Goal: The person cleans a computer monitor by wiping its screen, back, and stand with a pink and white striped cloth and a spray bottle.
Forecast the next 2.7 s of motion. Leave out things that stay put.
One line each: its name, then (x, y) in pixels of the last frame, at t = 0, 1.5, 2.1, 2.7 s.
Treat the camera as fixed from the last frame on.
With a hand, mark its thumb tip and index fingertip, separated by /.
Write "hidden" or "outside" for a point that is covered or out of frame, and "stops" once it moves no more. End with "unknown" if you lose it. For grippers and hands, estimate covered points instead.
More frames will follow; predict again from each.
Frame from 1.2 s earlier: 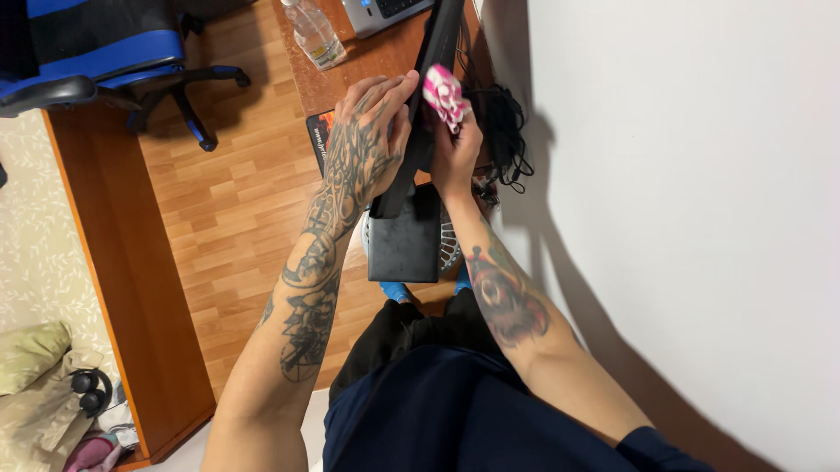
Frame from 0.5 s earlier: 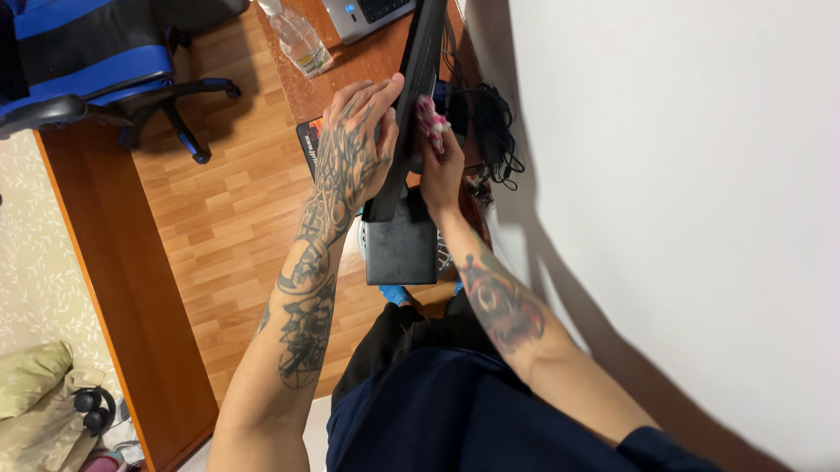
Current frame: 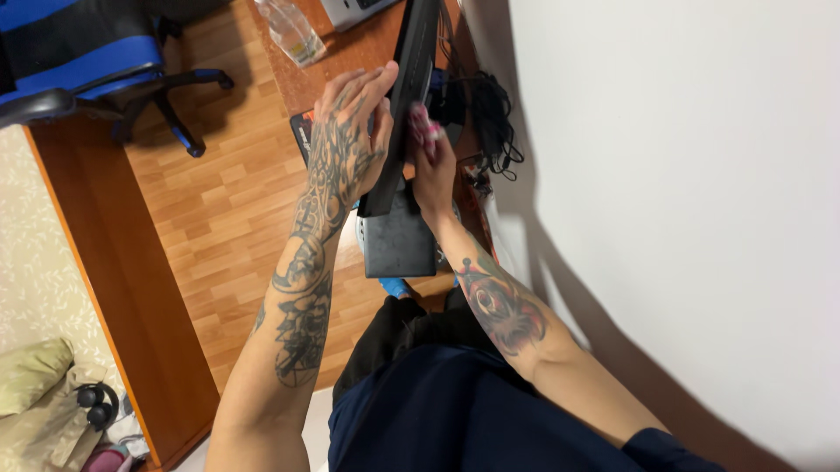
pink and white striped cloth: (423, 131) (407, 149) (402, 179) (409, 141)
left hand: (383, 102)/(389, 62) (355, 211)/(346, 137) (372, 207)/(356, 139) (361, 166)/(356, 130)
right hand: (415, 143)/(415, 120) (399, 154)/(400, 138) (394, 191)/(391, 172) (405, 155)/(404, 135)

